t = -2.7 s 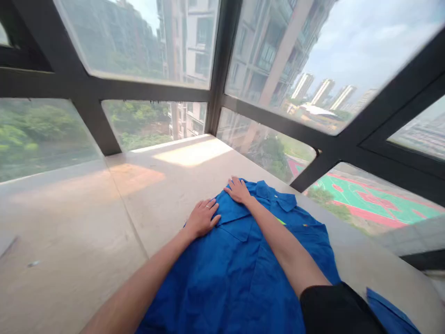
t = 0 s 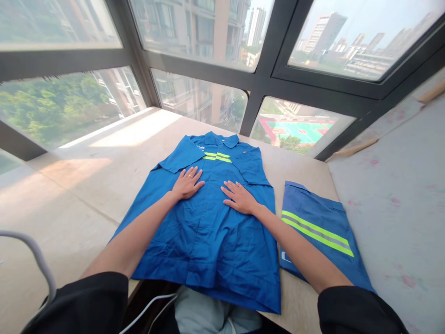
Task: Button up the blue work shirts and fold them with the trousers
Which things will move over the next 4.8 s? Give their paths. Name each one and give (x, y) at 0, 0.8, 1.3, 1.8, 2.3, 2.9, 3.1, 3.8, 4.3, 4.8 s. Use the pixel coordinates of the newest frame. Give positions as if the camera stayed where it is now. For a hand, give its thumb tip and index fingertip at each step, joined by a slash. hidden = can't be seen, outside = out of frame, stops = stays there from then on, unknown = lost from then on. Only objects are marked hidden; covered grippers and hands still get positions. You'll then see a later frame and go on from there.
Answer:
bright blue work shirt with reflective stripes: (211, 199) (207, 202) (205, 207) stops
right hand: (224, 202)/(220, 188) (227, 203)/(225, 191) (223, 274)/(223, 241) (247, 296)/(242, 295) (260, 300)/(253, 275) (278, 305)/(258, 286) (276, 314)/(259, 297) (240, 226)/(248, 208) (243, 220)/(248, 203) (214, 297)/(215, 251)

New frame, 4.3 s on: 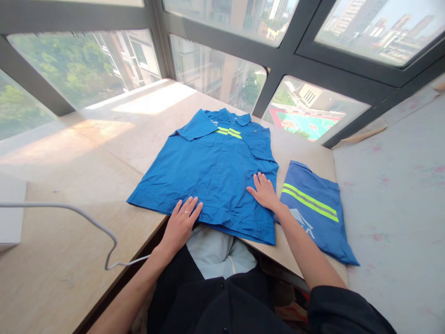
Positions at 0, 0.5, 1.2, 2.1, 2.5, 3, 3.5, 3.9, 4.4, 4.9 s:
bright blue work shirt with reflective stripes: (216, 170) (217, 170) (216, 172) (205, 175) (215, 178) (217, 167) (218, 169) (220, 167) (216, 167) (215, 166)
left hand: (189, 218)/(204, 204) (194, 216)/(208, 209) (191, 211)/(197, 212) (161, 167)/(122, 180) (203, 115)/(183, 125) (207, 107)/(194, 114) (200, 121)/(190, 129) (192, 108)/(184, 114) (222, 134)/(220, 130) (206, 131)/(202, 126)
right hand: (248, 187)/(254, 175) (221, 234)/(224, 204) (243, 223)/(234, 221) (304, 201)/(297, 205) (278, 149)/(278, 158) (259, 129)/(262, 138) (245, 137)/(250, 144) (251, 131)/(253, 135) (221, 139)/(225, 133) (232, 140)/(236, 134)

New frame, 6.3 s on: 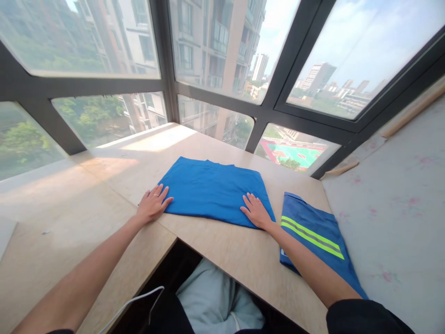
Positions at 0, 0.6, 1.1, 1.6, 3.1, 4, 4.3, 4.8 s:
bright blue work shirt with reflective stripes: (212, 192) (212, 205) (208, 213) (203, 213) (242, 196) (247, 207) (249, 208) (252, 213)
left hand: (171, 198)/(167, 187) (150, 203)/(143, 210) (141, 210)/(125, 220) (147, 212)/(127, 216) (281, 218)/(289, 216) (273, 242)/(276, 239) (265, 248)/(275, 244) (228, 228)/(234, 207)
right hand: (240, 207)/(242, 196) (240, 229)/(244, 213) (241, 225)/(241, 215) (187, 196)/(188, 194) (251, 163)/(254, 161) (263, 189)/(263, 187) (267, 189)/(270, 179) (252, 198)/(257, 191)

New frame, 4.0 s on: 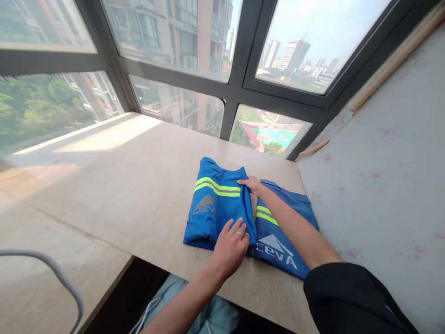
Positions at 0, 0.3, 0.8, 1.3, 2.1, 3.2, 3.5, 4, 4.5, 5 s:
bright blue work shirt with reflective stripes: (220, 204) (221, 206) (225, 210) (220, 211) (219, 213) (213, 219) (217, 218) (211, 214) (210, 213) (215, 215)
left hand: (245, 241)/(249, 236) (235, 251)/(246, 244) (196, 234)/(199, 210) (173, 242)/(183, 229) (170, 248)/(176, 250) (163, 253)/(163, 268) (156, 253)/(160, 240) (246, 272)/(247, 236) (238, 273)/(241, 248) (198, 232)/(195, 212)
right hand: (237, 181)/(238, 179) (240, 181)/(244, 169) (226, 192)/(231, 183) (226, 193)/(230, 184) (197, 163)/(206, 163) (197, 163)/(200, 165) (211, 163)/(217, 158) (232, 182)/(242, 178) (232, 182)/(241, 177) (209, 190)/(215, 177)

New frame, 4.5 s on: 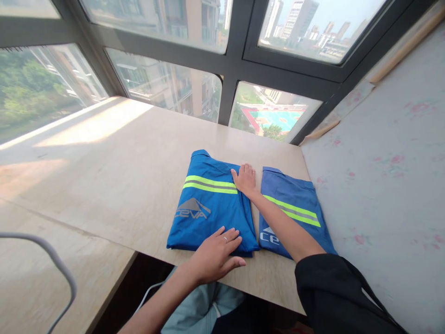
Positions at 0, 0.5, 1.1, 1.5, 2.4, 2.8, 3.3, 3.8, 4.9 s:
bright blue work shirt with reflective stripes: (212, 204) (218, 206) (217, 207) (215, 212) (219, 205) (214, 206) (214, 207) (215, 207) (206, 216)
left hand: (244, 264)/(246, 239) (201, 225)/(197, 204) (196, 223)/(192, 209) (202, 178)/(196, 163) (197, 209)/(189, 193) (172, 250)/(166, 231) (213, 236)/(211, 215) (189, 235)/(184, 221) (175, 238)/(172, 233)
right hand: (233, 170)/(243, 165) (210, 181)/(215, 166) (208, 188)/(214, 176) (196, 164)/(195, 154) (197, 165)/(198, 158) (197, 173)/(199, 160) (211, 252)/(211, 228) (226, 271)/(225, 242) (267, 241)/(245, 238)

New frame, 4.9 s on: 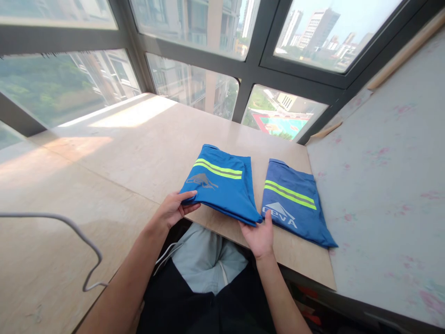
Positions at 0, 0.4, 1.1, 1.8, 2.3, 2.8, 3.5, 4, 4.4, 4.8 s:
bright blue work shirt with reflective stripes: (220, 183) (210, 195) (231, 180) (293, 194) (291, 192) (286, 197) (291, 193) (289, 194) (289, 195) (294, 193)
left hand: (197, 195)/(195, 192) (184, 217)/(181, 212) (207, 194)/(204, 188) (275, 198)/(269, 195) (281, 195)/(277, 176) (282, 207)/(281, 193) (275, 209)/(277, 196) (274, 208)/(277, 197) (246, 185)/(248, 185) (224, 179)/(226, 179)
right hand: (267, 207)/(250, 205) (239, 173)/(228, 181) (251, 155)/(253, 151) (310, 172)/(312, 171) (293, 163)/(299, 156) (285, 167)/(286, 164) (277, 186)/(283, 179) (299, 204)/(305, 197) (299, 202)/(309, 196) (241, 191)/(235, 193)

